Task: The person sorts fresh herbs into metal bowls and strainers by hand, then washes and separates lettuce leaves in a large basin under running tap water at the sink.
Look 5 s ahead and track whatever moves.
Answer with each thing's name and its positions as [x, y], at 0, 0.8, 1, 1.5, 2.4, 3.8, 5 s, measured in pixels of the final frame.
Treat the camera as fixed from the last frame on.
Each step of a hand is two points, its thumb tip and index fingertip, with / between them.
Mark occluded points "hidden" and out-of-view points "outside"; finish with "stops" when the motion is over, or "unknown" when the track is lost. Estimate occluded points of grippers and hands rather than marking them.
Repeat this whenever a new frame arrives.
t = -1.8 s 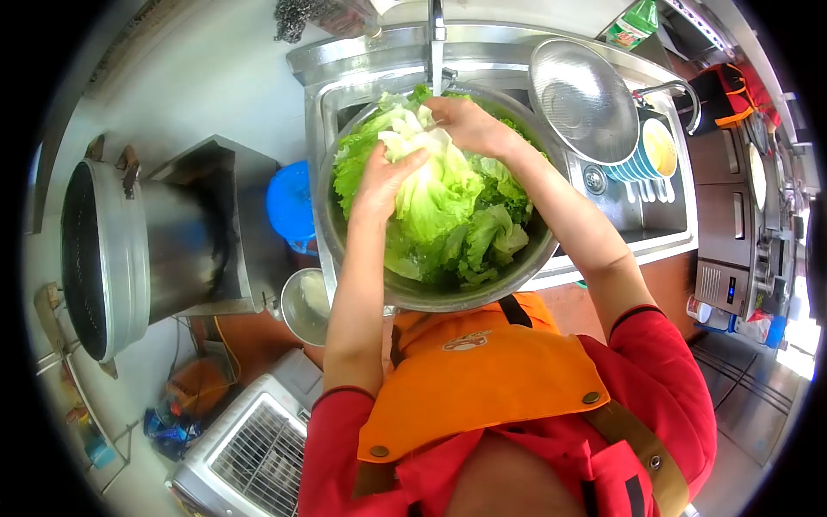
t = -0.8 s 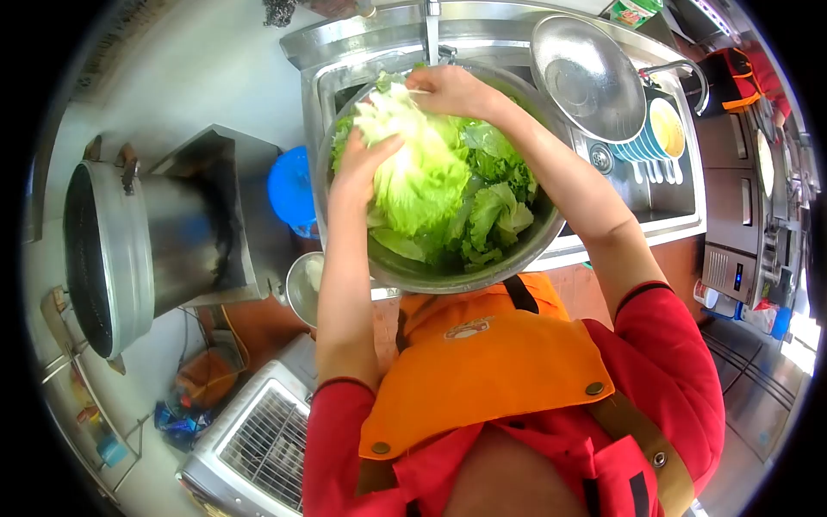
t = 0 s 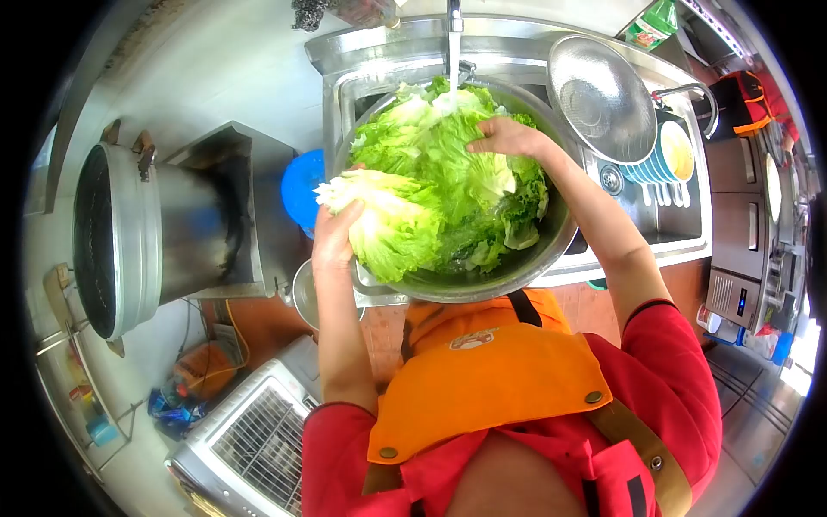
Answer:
bunch of green lettuce leaves: [388, 222] [402, 224] [405, 221] [435, 182] [398, 222] [426, 218] [429, 208]
left hand: [363, 202]/[356, 167] [381, 203]/[376, 176] [390, 198]/[382, 162] [437, 158]/[421, 113] [378, 207]/[366, 175] [413, 212]/[396, 177] [426, 195]/[418, 156]
right hand: [470, 150]/[481, 147] [482, 131]/[466, 117] [455, 106]/[455, 91] [447, 91]/[449, 90] [488, 156]/[462, 145] [487, 144]/[488, 138] [461, 129]/[446, 106]

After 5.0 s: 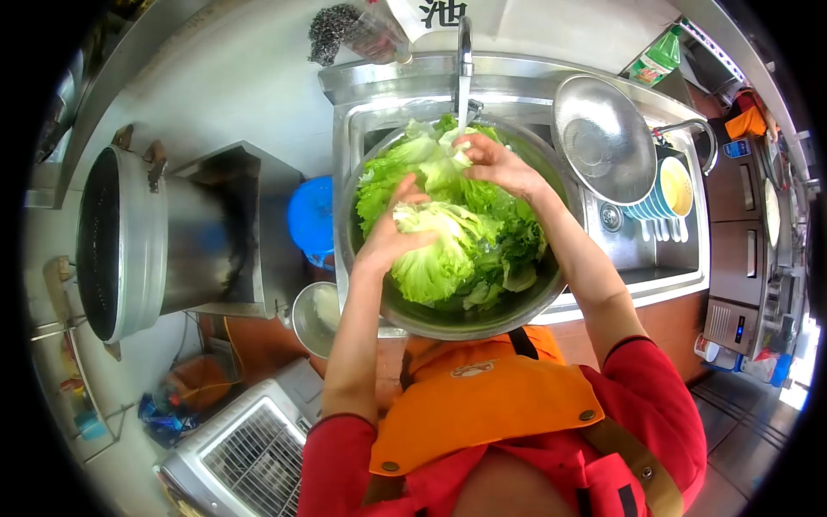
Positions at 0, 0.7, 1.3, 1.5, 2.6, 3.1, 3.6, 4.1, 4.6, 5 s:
bunch of green lettuce leaves: [433, 249] [441, 241] [432, 265] [421, 271] [446, 262] [456, 208] [473, 195] [471, 206] [448, 256] [439, 268]
left hand: [431, 237]/[425, 198] [442, 225]/[438, 179] [425, 262]/[420, 226] [406, 275]/[397, 235] [434, 271]/[436, 234] [444, 193]/[441, 160] [466, 188]/[462, 155] [461, 197]/[460, 163] [421, 268]/[417, 228] [423, 266]/[419, 230]
right hand: [467, 174]/[454, 149] [461, 145]/[439, 138] [498, 156]/[498, 146] [513, 167]/[515, 154] [468, 179]/[455, 164] [509, 145]/[501, 138] [507, 144]/[504, 119] [502, 181]/[494, 175] [466, 152]/[473, 136] [492, 149]/[489, 130]

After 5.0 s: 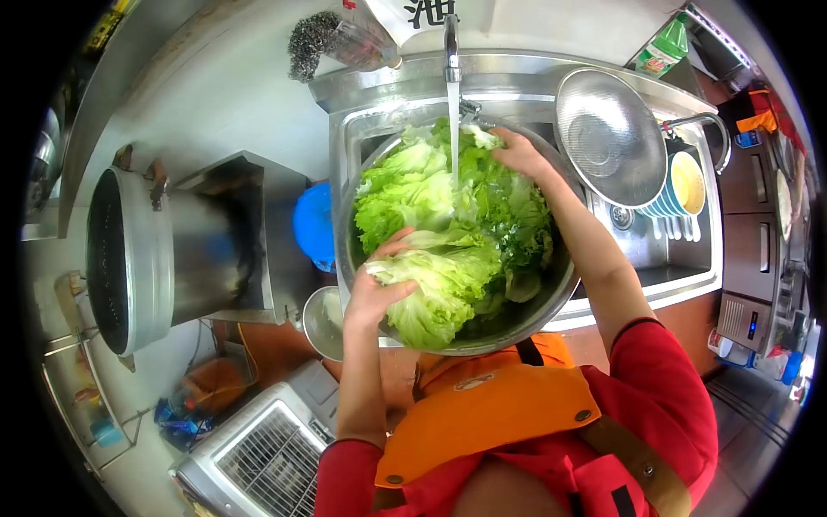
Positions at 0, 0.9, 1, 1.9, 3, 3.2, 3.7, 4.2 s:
bunch of green lettuce leaves: [433, 287] [441, 260] [442, 256] [455, 231] [457, 248] [443, 258] [456, 254] [477, 253]
round perforated steel strainer: [611, 137] [611, 137] [611, 137] [611, 137] [611, 137] [611, 137] [675, 148] [646, 153]
left hand: [416, 286]/[412, 248] [423, 245]/[426, 207] [426, 237]/[428, 199] [456, 195]/[441, 160] [441, 232]/[427, 193] [415, 241]/[413, 204] [430, 235]/[427, 204] [458, 233]/[449, 202]
right hand: [491, 154]/[488, 133] [455, 155]/[443, 134] [459, 163]/[443, 146] [455, 239]/[469, 166] [508, 256]/[493, 161] [607, 192]/[614, 157] [680, 206]/[681, 195] [696, 200]/[687, 185]

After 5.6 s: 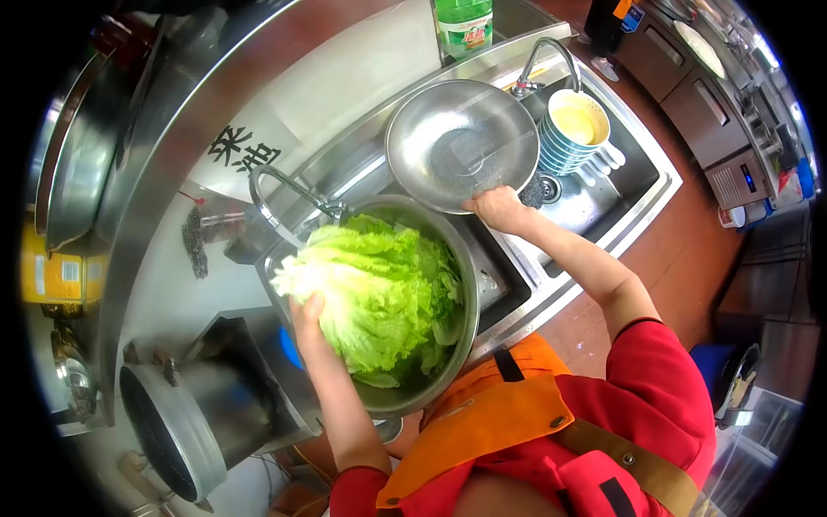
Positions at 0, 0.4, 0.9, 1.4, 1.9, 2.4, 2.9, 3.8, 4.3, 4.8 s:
bunch of green lettuce leaves: [355, 300] [372, 155] [409, 137] [413, 125] [420, 118] [477, 110] [487, 117] [500, 120] [500, 131] [500, 131]
round perforated steel strainer: [463, 146] [474, 150] [478, 148] [472, 145] [480, 145] [527, 141] [536, 151] [539, 148] [520, 146] [513, 158]
left hand: [319, 297]/[310, 258] [373, 125]/[344, 87] [449, 161]/[464, 147] [456, 178]/[475, 142] [446, 158]/[462, 144] [498, 146]/[512, 135] [506, 154]/[521, 146] [507, 159]/[525, 149] [442, 184]/[440, 152] [342, 324]/[311, 307]
right hand: [481, 209]/[474, 209] [493, 210]/[486, 212] [495, 211]/[490, 213] [475, 208]/[470, 209] [480, 208]/[471, 206] [524, 202]/[517, 200] [517, 203]/[512, 202] [504, 200]/[499, 195] [487, 197]/[487, 172] [335, 270]/[330, 252]

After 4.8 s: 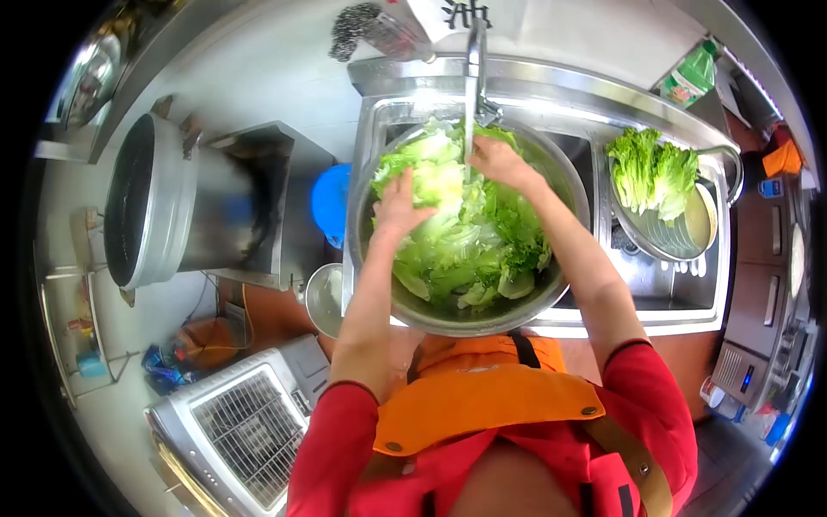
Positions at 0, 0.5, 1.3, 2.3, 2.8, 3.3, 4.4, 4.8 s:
bunch of green lettuce leaves: hidden hidden [451, 155] [455, 170] [457, 162] [391, 155] [432, 208] [421, 195]
left hand: [428, 209]/[409, 171] [448, 237]/[447, 198] [443, 136]/[442, 123] [465, 158]/[450, 127] [443, 145]/[446, 126] [377, 134]/[365, 119] [432, 195]/[427, 162] [432, 174]/[423, 147]
right hand: [469, 158]/[471, 141] [470, 178]/[470, 159] [464, 142]/[471, 128] [480, 134]/[471, 131] [484, 139]/[480, 129] [483, 174]/[482, 154] [463, 175]/[464, 173] [445, 158]/[452, 155]

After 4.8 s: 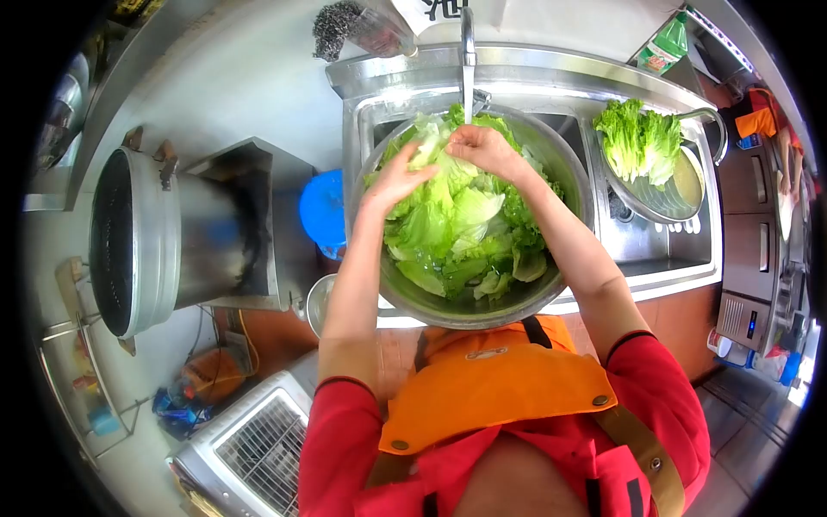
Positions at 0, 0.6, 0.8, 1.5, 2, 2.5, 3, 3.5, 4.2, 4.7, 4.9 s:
bunch of green lettuce leaves: [426, 191] [411, 182] [409, 180] [428, 176] [384, 166] [400, 167] [441, 174] [396, 187] [384, 212] [431, 181] [430, 187]
left hand: [436, 168]/[419, 142] [398, 164]/[390, 147] [394, 162]/[384, 146] [439, 160]/[418, 134] [359, 151]/[355, 138] [387, 156]/[376, 137] [449, 161]/[432, 134] [379, 178]/[364, 158] [368, 205]/[353, 183] [416, 158]/[410, 147] [404, 168]/[404, 162]
right hand: [448, 151]/[452, 147] [485, 224]/[477, 192] [471, 198]/[467, 169] [433, 148]/[429, 128] [473, 207]/[466, 184] [484, 137]/[477, 123] [446, 124]/[441, 114] [466, 131]/[461, 125] [477, 143]/[473, 135] [439, 147]/[436, 135] [429, 156]/[430, 149]

